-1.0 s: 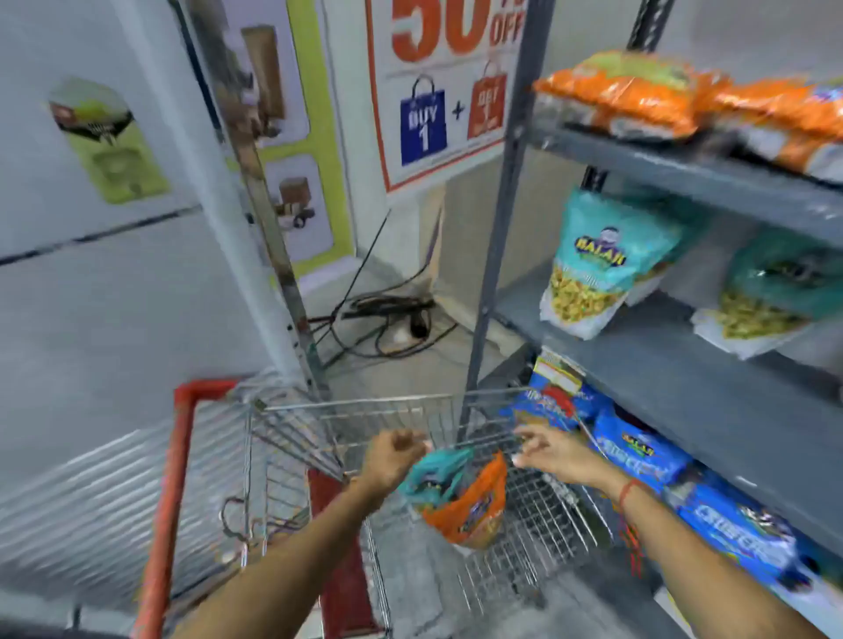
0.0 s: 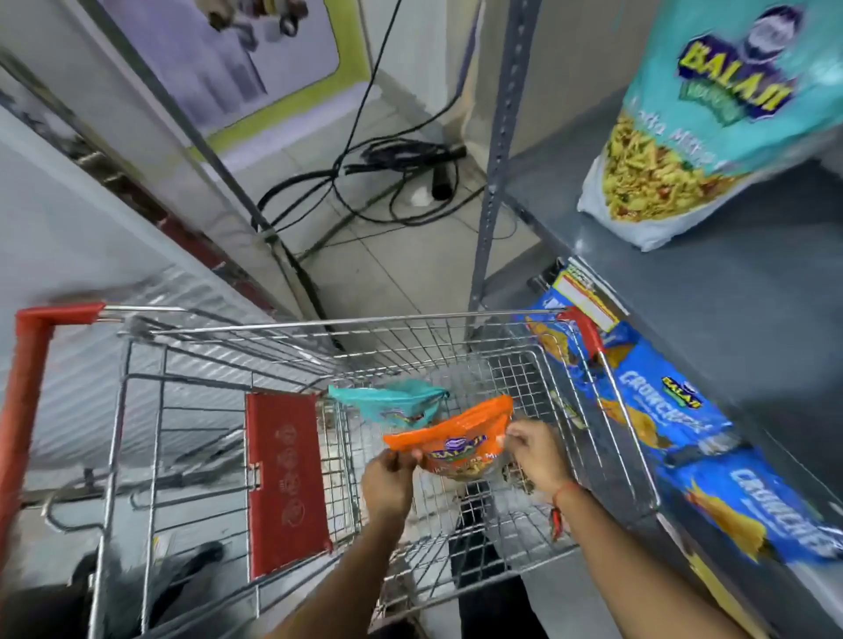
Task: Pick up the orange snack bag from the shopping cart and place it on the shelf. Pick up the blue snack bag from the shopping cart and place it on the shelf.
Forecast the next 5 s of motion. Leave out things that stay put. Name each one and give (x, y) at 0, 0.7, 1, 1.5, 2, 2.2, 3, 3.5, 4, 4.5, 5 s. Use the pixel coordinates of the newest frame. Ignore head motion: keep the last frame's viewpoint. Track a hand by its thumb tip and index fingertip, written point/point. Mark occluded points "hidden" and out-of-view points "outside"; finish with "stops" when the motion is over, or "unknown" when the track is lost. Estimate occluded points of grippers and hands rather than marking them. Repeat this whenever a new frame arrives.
orange Balaji snack pouch: (454, 444) outside hidden hidden outside outside outside stops
teal Balaji snack pouch: (393, 404) (393, 404) (393, 404) (393, 404) (393, 404) (393, 404) (393, 404) (393, 404) (400, 401) (435, 407) (698, 414)
left hand: (418, 445)/(416, 470) outside/(824, 427) unknown

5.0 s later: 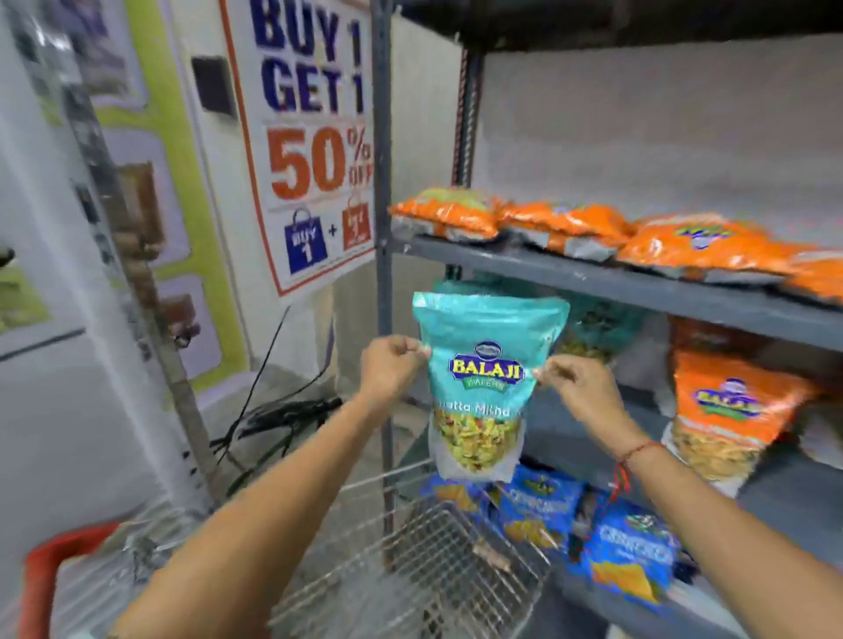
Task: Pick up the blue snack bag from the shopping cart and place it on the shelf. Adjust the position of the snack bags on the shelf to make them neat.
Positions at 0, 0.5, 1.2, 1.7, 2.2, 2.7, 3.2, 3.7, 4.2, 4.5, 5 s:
teal Balaji snack pouch: (482, 386) (568, 325) (584, 371) (592, 371) (584, 382) (577, 376) stops
left hand: (428, 355)/(427, 361) (507, 267)/(507, 271) (539, 342)/(539, 346) (557, 348)/(557, 348) (559, 423)/(543, 408) (548, 396)/(527, 383) (668, 448)/(656, 435) (688, 463)/(679, 444) (740, 466)/(731, 460) outside outside
right hand: (532, 372)/(541, 386) (637, 299)/(640, 318) (629, 370)/(629, 381) (629, 375)/(627, 376) (577, 441)/(589, 413) (572, 432)/(592, 402) (707, 489)/(729, 472) (729, 487)/(747, 459) (779, 479)/(798, 461) outside outside

